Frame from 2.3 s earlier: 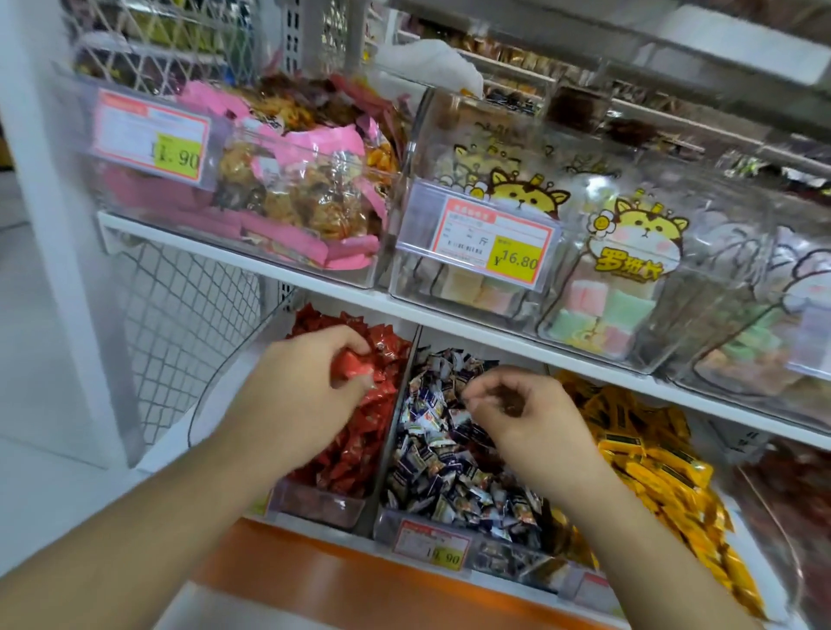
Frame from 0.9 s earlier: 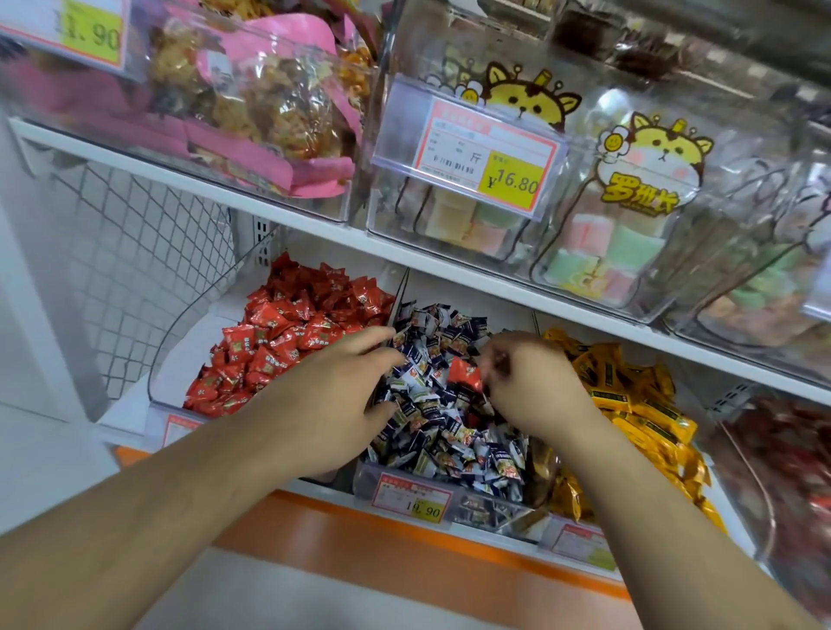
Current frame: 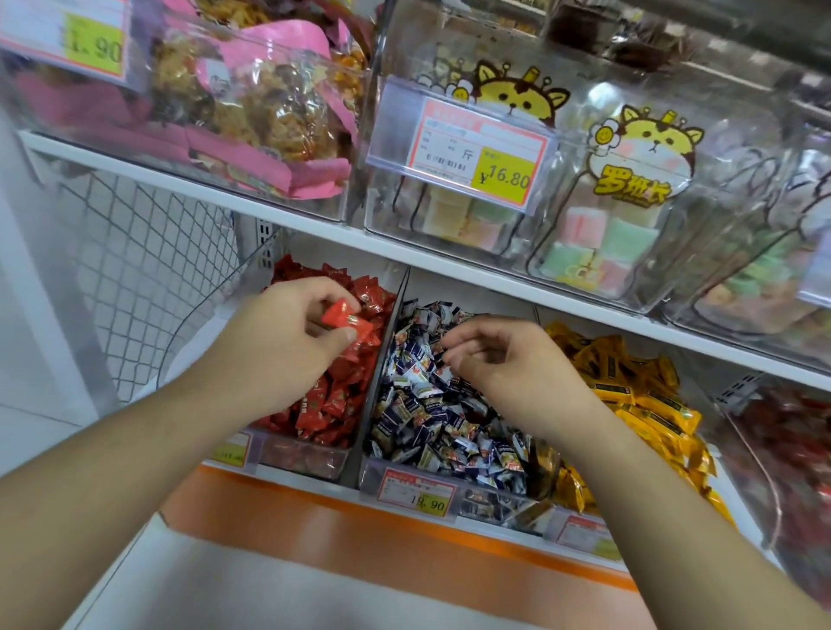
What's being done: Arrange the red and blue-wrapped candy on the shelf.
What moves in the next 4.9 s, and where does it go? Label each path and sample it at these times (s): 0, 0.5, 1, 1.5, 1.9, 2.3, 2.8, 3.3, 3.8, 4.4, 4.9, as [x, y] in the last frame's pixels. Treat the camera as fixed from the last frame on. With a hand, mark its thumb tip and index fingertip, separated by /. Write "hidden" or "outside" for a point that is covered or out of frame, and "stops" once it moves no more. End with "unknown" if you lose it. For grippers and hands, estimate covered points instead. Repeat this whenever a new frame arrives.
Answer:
red-wrapped candy: hidden hidden hidden hidden hidden hidden [507, 430] [496, 439] [421, 335] hidden hidden
left hand: [354, 331]/[363, 309] [473, 406]/[486, 370] [522, 456]/[529, 408] [494, 361]/[500, 352] [515, 443]/[514, 407] [493, 422]/[492, 417] [470, 376]/[492, 355] [479, 431]/[490, 432] [403, 333]/[404, 327] [489, 419]/[501, 393] [481, 410]/[490, 407]
right hand: [458, 355]/[445, 349] [546, 396]/[529, 364] [553, 402]/[547, 385] [562, 400]/[554, 388] [560, 402]/[551, 391] [554, 405]/[548, 397] [553, 408]/[542, 399] [556, 412]/[546, 405] [540, 417]/[535, 355] [516, 427]/[541, 339] [531, 427]/[545, 344]

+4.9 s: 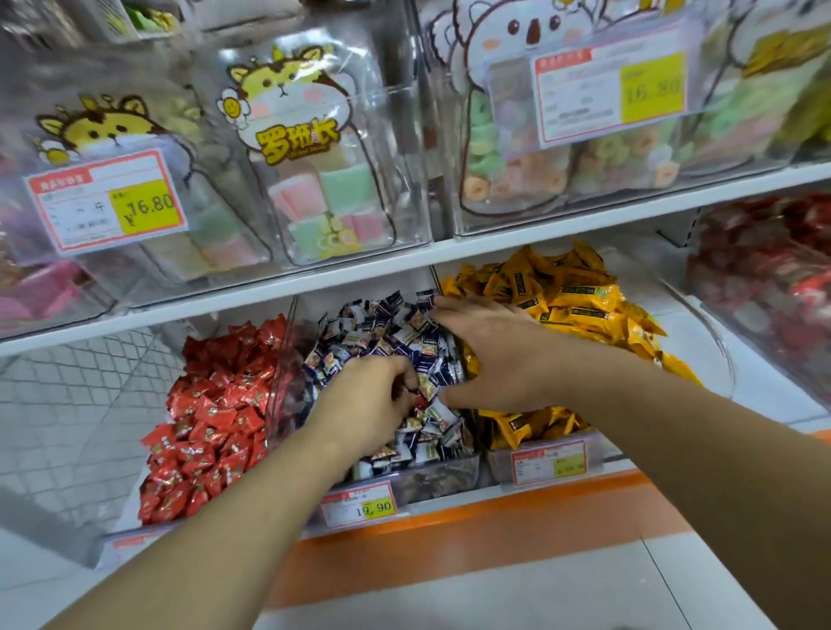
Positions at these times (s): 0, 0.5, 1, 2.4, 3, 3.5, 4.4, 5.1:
red-wrapped candy: [419, 403] [419, 403] [419, 403] hidden hidden hidden [412, 353] hidden
blue-and-white wrapped candy: hidden hidden hidden hidden [442, 413] [420, 394] [363, 354] hidden
left hand: [408, 391]/[413, 385] [421, 386]/[422, 362] [372, 349]/[384, 328] [340, 390]/[347, 369] [446, 417]/[435, 399] [415, 404]/[409, 395] [370, 364]/[363, 350] [211, 374]/[192, 361]
right hand: [437, 391]/[427, 302] [436, 389]/[424, 305] [438, 390]/[425, 305] [423, 377]/[420, 307] [435, 339]/[427, 301] [437, 342]/[425, 305] [402, 363]/[439, 357] [437, 346]/[421, 321]

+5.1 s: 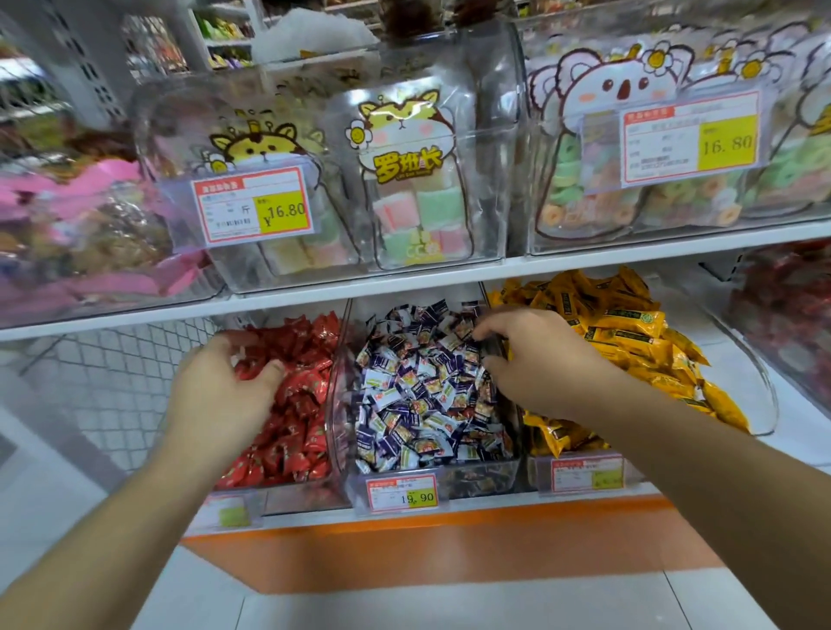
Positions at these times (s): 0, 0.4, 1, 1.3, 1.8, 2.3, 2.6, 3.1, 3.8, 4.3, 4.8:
red-wrapped candy: hidden hidden [425, 425] [425, 425] hidden hidden hidden hidden [368, 350] hidden hidden
left hand: [284, 359]/[267, 345] [472, 425]/[474, 391] [436, 374]/[443, 364] [416, 350]/[420, 326] [457, 414]/[453, 410] [453, 419]/[447, 427] [437, 398]/[443, 405] [452, 417]/[451, 415] [349, 360]/[352, 360] [447, 405]/[449, 375] [474, 437]/[495, 415]
right hand: [489, 353]/[474, 329] [499, 357]/[483, 332] [510, 367]/[497, 359] [507, 366]/[495, 358] [506, 363]/[495, 359] [504, 365]/[491, 361] [506, 367]/[488, 361] [506, 353]/[484, 344] [505, 362]/[474, 344] [494, 356]/[475, 327] [495, 353]/[481, 324]

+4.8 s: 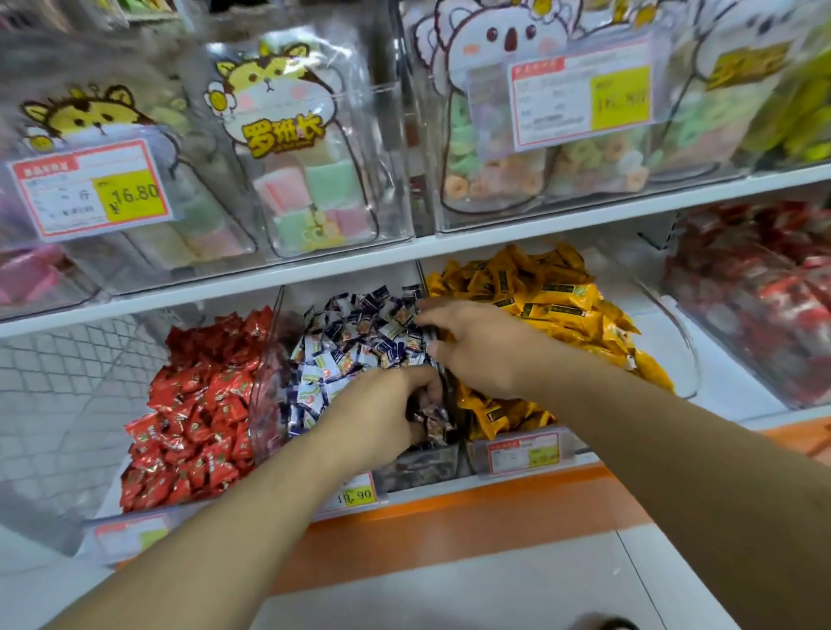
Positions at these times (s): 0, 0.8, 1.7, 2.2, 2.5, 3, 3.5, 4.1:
red-wrapped candy: hidden hidden hidden hidden hidden hidden [346, 428] [358, 414]
left hand: [414, 426]/[432, 403] [438, 410]/[432, 401] [407, 389]/[418, 391] [214, 379]/[208, 349] [288, 417]/[283, 355] [278, 432]/[277, 375] [280, 430]/[280, 395] [274, 431]/[282, 396]
right hand: [426, 338]/[414, 310] [427, 339]/[416, 309] [426, 340]/[412, 309] [430, 347]/[401, 320] [339, 426]/[315, 399] [379, 433]/[353, 426] [352, 412]/[339, 419] [368, 418]/[346, 407]

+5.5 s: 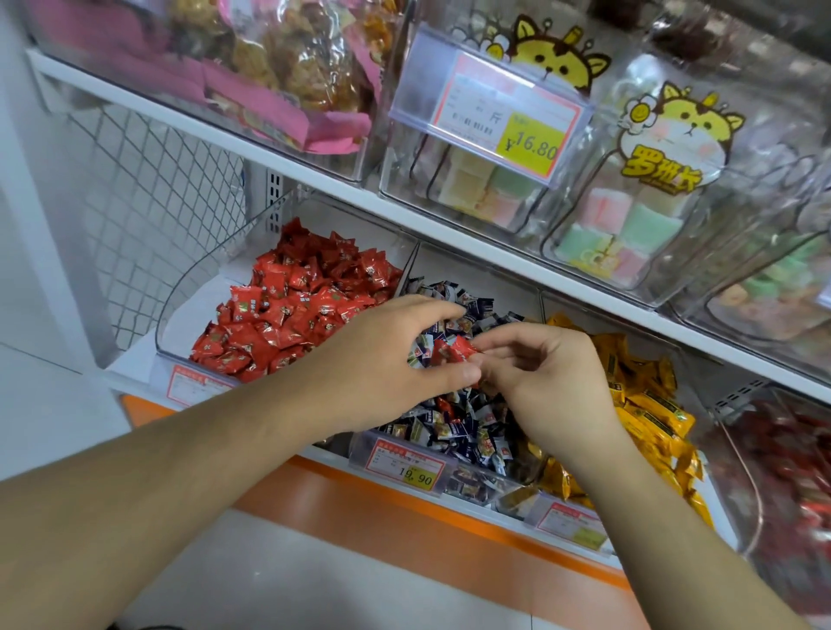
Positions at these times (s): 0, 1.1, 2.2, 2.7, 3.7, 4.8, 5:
red-wrapped candy: [445, 408] hidden [442, 362] [410, 338] hidden hidden hidden
left hand: [484, 368]/[475, 301] [412, 364]/[431, 314] [442, 358]/[446, 346] [410, 347]/[420, 324] [390, 368]/[408, 334] [361, 308]/[375, 277] [424, 359]/[456, 336]
right hand: [474, 359]/[473, 351] [465, 419]/[435, 395] [458, 355]/[454, 360] [448, 342]/[445, 333] [451, 409]/[449, 408] [485, 365]/[466, 355] [507, 375]/[483, 360]

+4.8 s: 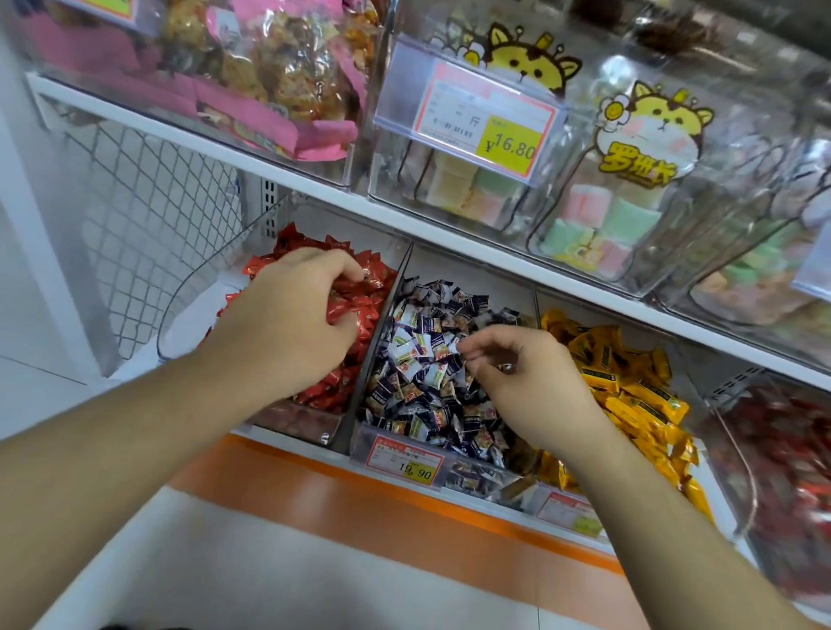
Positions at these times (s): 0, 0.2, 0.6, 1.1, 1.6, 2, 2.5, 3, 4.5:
red-wrapped candy: hidden hidden hidden hidden [511, 418] [494, 410] [489, 402] [496, 403] hidden
left hand: [355, 309]/[367, 278] [418, 356]/[448, 332] [501, 459]/[518, 393] [499, 427]/[494, 413] [475, 365]/[482, 351] [473, 417]/[486, 398] [472, 405]/[487, 382] [479, 407]/[483, 399] [451, 448]/[487, 410]
right hand: [479, 360]/[459, 351] [501, 369]/[477, 355] [540, 372]/[523, 362] [552, 375]/[534, 378] [558, 381]/[541, 387] [553, 380]/[539, 388] [552, 381]/[535, 387] [553, 383]/[537, 390] [536, 384]/[520, 377]

